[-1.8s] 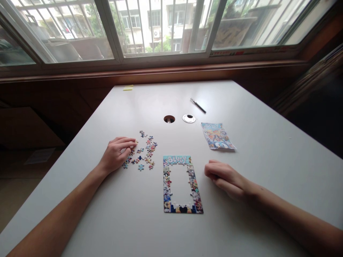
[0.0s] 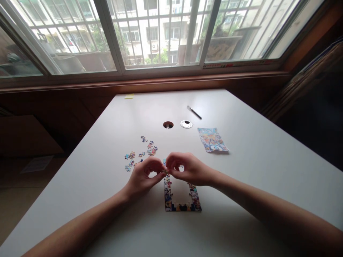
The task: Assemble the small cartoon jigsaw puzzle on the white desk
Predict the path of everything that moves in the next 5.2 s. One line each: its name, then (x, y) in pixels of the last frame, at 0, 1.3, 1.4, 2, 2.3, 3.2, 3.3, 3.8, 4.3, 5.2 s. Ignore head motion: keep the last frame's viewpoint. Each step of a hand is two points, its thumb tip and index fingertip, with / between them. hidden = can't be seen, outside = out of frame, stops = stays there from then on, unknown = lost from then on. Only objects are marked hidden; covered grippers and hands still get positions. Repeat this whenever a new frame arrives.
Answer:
yellow jigsaw piece: (166, 171) (177, 160) (177, 160) (181, 150) (181, 152) (172, 153) stops
blue patterned jigsaw piece: (128, 168) (128, 168) (128, 168) (128, 168) (128, 168) (128, 168) (128, 168) (128, 170) (129, 172) (131, 176)
left hand: (166, 175)/(164, 167) (160, 169)/(161, 165) (160, 169)/(161, 165) (159, 169)/(161, 166) (157, 168)/(159, 166) (126, 148)/(128, 148) (127, 155)/(129, 156) (129, 173)/(125, 171) (126, 178)/(124, 175) (123, 168)/(124, 168)
right hand: (169, 172)/(168, 171) (178, 161)/(176, 159) (179, 161)/(177, 159) (183, 150)/(183, 150) stops

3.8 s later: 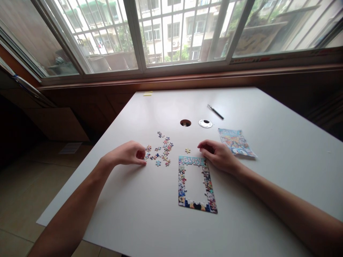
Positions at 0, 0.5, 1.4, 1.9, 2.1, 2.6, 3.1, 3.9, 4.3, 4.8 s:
blue patterned jigsaw piece: (145, 161) (145, 164) (147, 167) (147, 168) (147, 169) (148, 168) (148, 169) (151, 166) (154, 166) (151, 171)
left hand: (145, 164)/(142, 162) (143, 168)/(140, 166) (140, 159)/(141, 159) (143, 168)/(144, 167) (141, 165)/(141, 168) (142, 168)/(145, 167) (142, 169)/(146, 168) (148, 168)/(148, 169) stops

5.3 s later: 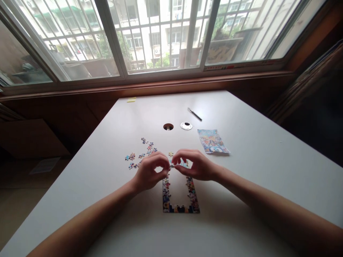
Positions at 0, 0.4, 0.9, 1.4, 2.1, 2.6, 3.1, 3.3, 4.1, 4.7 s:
yellow jigsaw piece: (171, 154) (171, 154) (171, 154) (171, 154) (171, 154) (171, 154) (171, 154) (171, 154) (178, 153) (179, 152)
right hand: (177, 166)/(173, 164) (175, 166)/(173, 167) (178, 165)/(176, 167) (177, 169)/(177, 169) (176, 169)/(175, 170) (177, 169)/(175, 169) (177, 170)/(175, 173) (177, 170)/(174, 173) (180, 154)/(178, 152) (180, 152)/(179, 149)

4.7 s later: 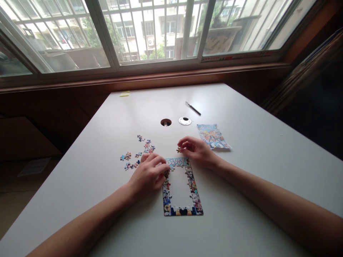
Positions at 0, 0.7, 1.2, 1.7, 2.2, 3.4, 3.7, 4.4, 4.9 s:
yellow jigsaw piece: (179, 150) (179, 151) (173, 163) (170, 169) (170, 166) (169, 164) (169, 165) (169, 165) (176, 150)
left hand: (161, 173)/(170, 171) (161, 173)/(169, 171) (167, 166)/(166, 166) (167, 168)/(167, 171) (165, 170)/(169, 164) (167, 168)/(168, 161) (168, 169)/(169, 161) (168, 168)/(168, 163) (159, 162)/(162, 161)
right hand: (180, 150)/(179, 147) (181, 149)/(177, 148) (174, 162)/(172, 159) (174, 168)/(170, 166) (173, 166)/(172, 163) (173, 168)/(174, 163) (173, 168)/(173, 164) (173, 169)/(174, 165) (180, 152)/(179, 150)

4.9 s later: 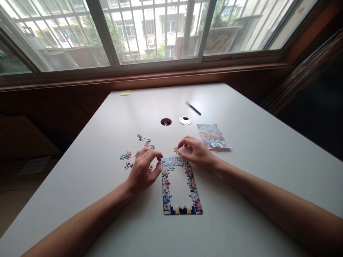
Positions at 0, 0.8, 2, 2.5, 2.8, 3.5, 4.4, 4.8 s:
left hand: (159, 162)/(162, 161) (159, 162)/(162, 163) (165, 187)/(160, 193) (170, 199)/(162, 201) (169, 202)/(162, 203) (167, 200)/(159, 202) (141, 160)/(133, 167) (131, 158)/(133, 159)

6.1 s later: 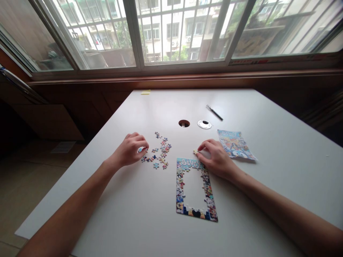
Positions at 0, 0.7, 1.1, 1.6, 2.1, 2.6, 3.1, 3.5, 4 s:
light blue jigsaw piece: (156, 166) (158, 168) (157, 166) (186, 170) (187, 170) (184, 174) (194, 162) (195, 165) (185, 173)
left hand: (144, 149)/(147, 150) (156, 168)/(160, 168) (159, 169)/(161, 170) (184, 176)/(185, 168) (182, 173)/(188, 169) (183, 173)/(182, 166) (181, 180)/(189, 176) (181, 185)/(191, 176) (182, 177)/(183, 172)
right hand: (198, 153)/(200, 152) (199, 153)/(197, 151) (202, 153)/(197, 148) (190, 173)/(189, 167) (190, 175)/(189, 169) (190, 177)/(184, 172) (198, 166)/(192, 162) (199, 168)/(195, 164) (189, 179)/(186, 174)

